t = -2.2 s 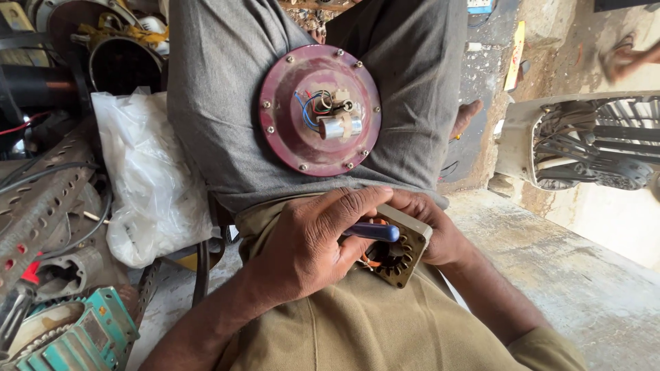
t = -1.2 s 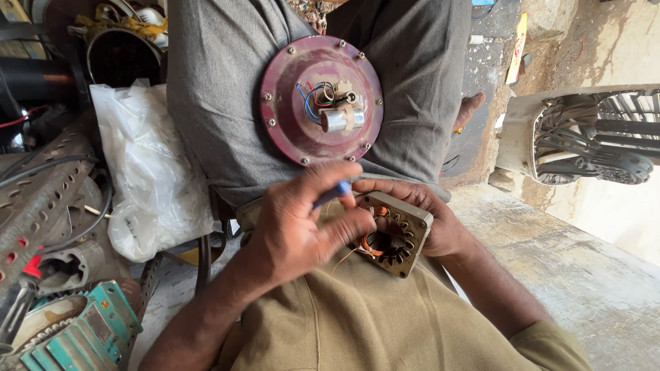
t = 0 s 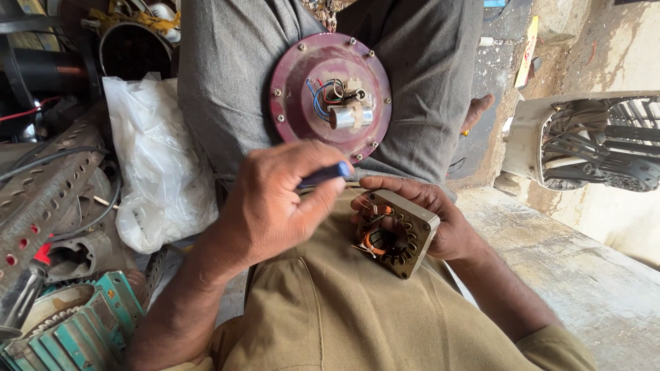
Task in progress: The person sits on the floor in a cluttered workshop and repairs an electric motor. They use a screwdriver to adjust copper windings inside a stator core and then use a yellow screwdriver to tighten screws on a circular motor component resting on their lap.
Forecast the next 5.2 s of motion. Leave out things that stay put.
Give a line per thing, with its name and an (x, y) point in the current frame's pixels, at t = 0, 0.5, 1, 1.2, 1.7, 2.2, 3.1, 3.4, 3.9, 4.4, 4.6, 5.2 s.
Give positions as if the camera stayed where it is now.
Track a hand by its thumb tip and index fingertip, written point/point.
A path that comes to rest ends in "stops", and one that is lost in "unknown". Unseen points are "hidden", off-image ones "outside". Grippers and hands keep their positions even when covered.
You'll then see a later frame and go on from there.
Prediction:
blue-handled screwdriver: (315, 179) (339, 296) (338, 272) (335, 271) (270, 240) (301, 253) (317, 283) (303, 273) (323, 275) (312, 278) (317, 276) (333, 261)
left hand: (346, 177)/(348, 163) (358, 287)/(363, 256) (342, 260)/(353, 242) (338, 262)/(349, 246) (306, 251)/(322, 222) (333, 249)/(329, 243) (341, 277)/(339, 259) (338, 262)/(327, 253) (350, 272)/(344, 258) (336, 271)/(330, 257) (340, 267)/(338, 253) (357, 258)/(355, 246)
right hand: (385, 221)/(364, 181) (387, 234)/(369, 188) (393, 232)/(367, 188) (389, 235)/(367, 192) (385, 233)/(369, 193) (406, 233)/(373, 192) (405, 229)/(375, 190) (407, 232)/(376, 190) (416, 243)/(378, 196) (401, 239)/(374, 195) (403, 238)/(375, 194) (409, 226)/(384, 191)

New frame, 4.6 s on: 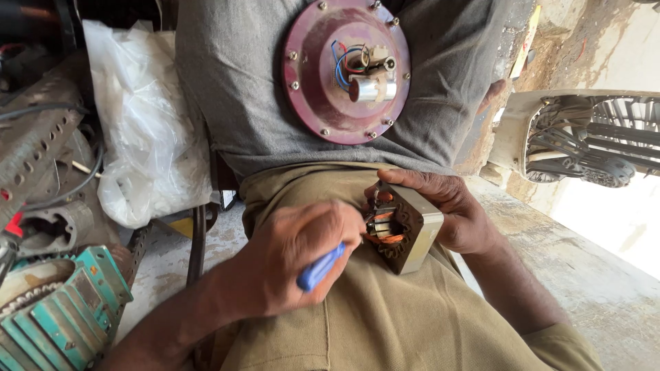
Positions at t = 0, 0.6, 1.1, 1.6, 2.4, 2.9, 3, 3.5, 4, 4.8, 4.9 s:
blue-handled screwdriver: (330, 259) (347, 243) (326, 263) (338, 251) (342, 245) (346, 247) (347, 251) (345, 254) (333, 267) (344, 254) (344, 253)
square stator core with copper windings: (404, 228) (414, 223) (408, 222) (414, 222) (413, 221) (415, 226) (415, 227) (416, 228) (412, 227) (389, 228) (388, 229)
left hand: (354, 250)/(355, 235) (371, 241)/(373, 228) (354, 244)/(359, 234) (366, 248)/(372, 234) (369, 236)/(373, 222) (369, 247)/(371, 232) (369, 252)/(371, 236) (369, 249)/(367, 236) (361, 257)/(365, 240) (345, 237)/(362, 212) (344, 236)/(360, 211)
right hand: (417, 222)/(385, 175) (421, 210)/(394, 172) (427, 218)/(389, 171) (416, 211)/(392, 172) (417, 224)/(393, 171) (419, 223)/(392, 174) (433, 225)/(394, 179) (428, 226)/(398, 179) (410, 230)/(393, 179) (397, 224)/(370, 180) (397, 224)/(369, 180)

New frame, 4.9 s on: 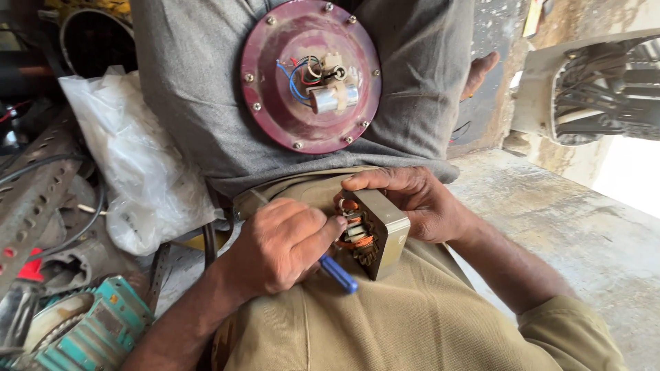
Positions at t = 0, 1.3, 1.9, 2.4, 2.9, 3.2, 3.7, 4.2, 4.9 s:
blue-handled screwdriver: (328, 264) (348, 263) (346, 257) (352, 255) (350, 253) (352, 254) (335, 241) (231, 173) outside
square stator core with copper windings: (373, 233) (391, 239) (382, 232) (392, 229) (391, 227) (392, 227) (377, 217) (388, 182) (393, 177)
left hand: (328, 246)/(339, 220) (340, 252)/(355, 233) (337, 247)/(343, 230) (345, 244)/(354, 227) (344, 242)/(356, 224) (347, 241)/(355, 225) (328, 233)/(343, 215) (230, 189)/(241, 162) outside
right hand: (382, 227)/(350, 185) (390, 244)/(363, 197) (386, 233)/(359, 186) (408, 235)/(370, 183) (381, 223)/(363, 183) (397, 238)/(366, 183) (381, 212)/(355, 176) (410, 179)/(373, 138) (392, 165)/(376, 144)

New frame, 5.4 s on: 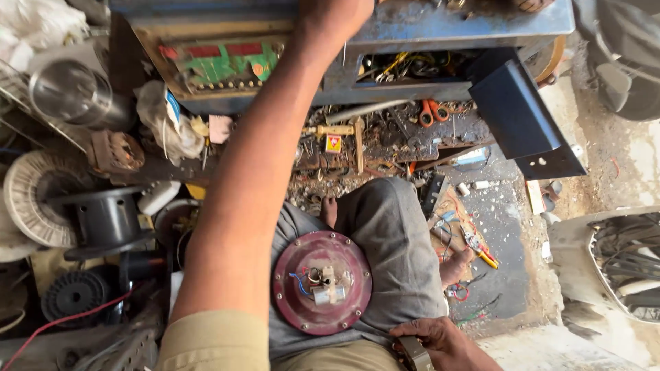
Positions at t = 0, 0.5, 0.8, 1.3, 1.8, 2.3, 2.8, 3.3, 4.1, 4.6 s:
square stator core with copper windings: (411, 355) (428, 358) outside outside outside outside outside outside (426, 348) (417, 356)
right hand: (431, 351)/(392, 332) (426, 348)/(410, 324) outside/(403, 339) outside/(408, 348) outside/(410, 346) outside/(408, 350) outside/(394, 356) outside/(399, 354) (432, 348)/(419, 313) (432, 345)/(408, 319)

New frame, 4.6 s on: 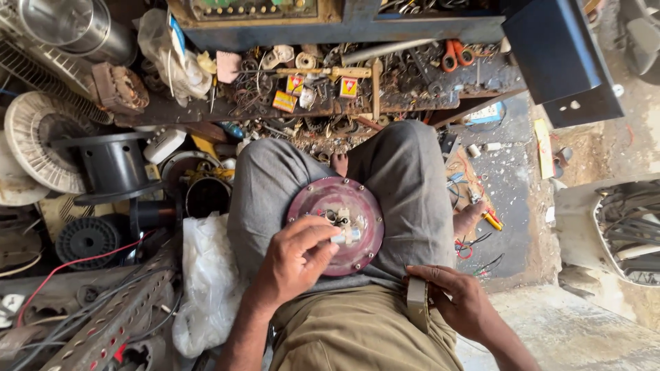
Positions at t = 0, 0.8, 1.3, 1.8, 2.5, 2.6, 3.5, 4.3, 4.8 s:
square stator core with copper windings: (419, 303) (422, 32) outside outside outside stops
left hand: (334, 245)/(335, 231) (276, 191)/(272, 173) (286, 205)/(284, 194) (282, 204)/(278, 192) (277, 200)/(274, 189) (280, 191)/(276, 180) (359, 191)/(362, 181) (340, 163)/(347, 152) (341, 166)/(347, 156)
right hand: (435, 293)/(412, 268) (400, 12)/outside outside outside (398, 193)/(424, 160) (395, 213)/(424, 179) (370, 135)/(391, 132) (336, 258)/(335, 231) (329, 254)/(320, 235)

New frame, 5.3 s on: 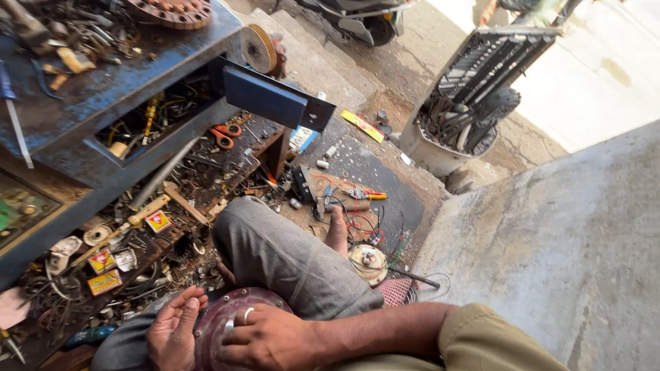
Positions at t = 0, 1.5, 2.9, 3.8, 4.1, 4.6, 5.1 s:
round maroon fan motor with capacitor: (241, 332) (244, 357) (244, 357) (244, 357) (244, 357) (244, 357) outside
yellow screwdriver: hidden hidden hidden hidden (249, 367) outside outside
left hand: (197, 282)/(198, 268) (187, 296)/(188, 282) outside outside outside/(224, 368) outside outside
right hand: (240, 370)/(221, 355) (270, 253)/(268, 245) (143, 152)/(134, 153) unknown

